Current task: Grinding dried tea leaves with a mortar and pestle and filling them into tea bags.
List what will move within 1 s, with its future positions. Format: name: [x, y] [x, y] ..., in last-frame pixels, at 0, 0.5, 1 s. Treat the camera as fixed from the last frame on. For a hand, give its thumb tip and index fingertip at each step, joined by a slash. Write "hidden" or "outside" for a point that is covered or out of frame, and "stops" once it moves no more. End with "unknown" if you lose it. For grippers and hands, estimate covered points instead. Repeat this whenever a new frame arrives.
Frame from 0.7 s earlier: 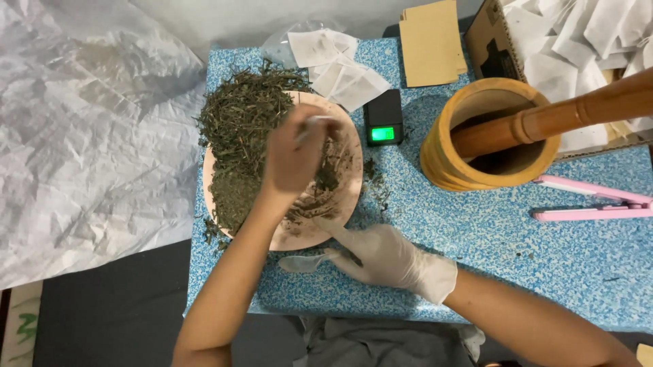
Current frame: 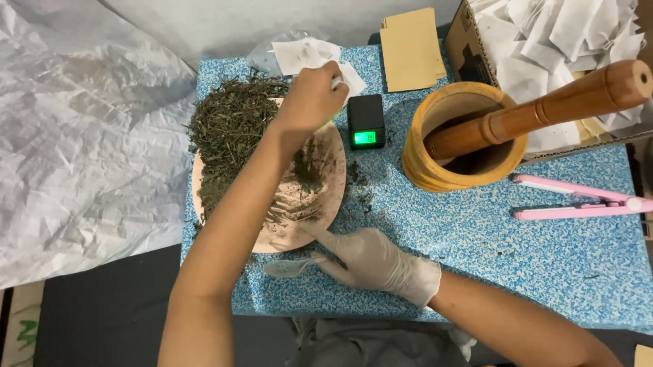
white tea bag: [336, 92] [340, 91] [370, 84]
left hand: [341, 86]/[343, 87] [342, 73]/[350, 66] [362, 66]/[367, 55]

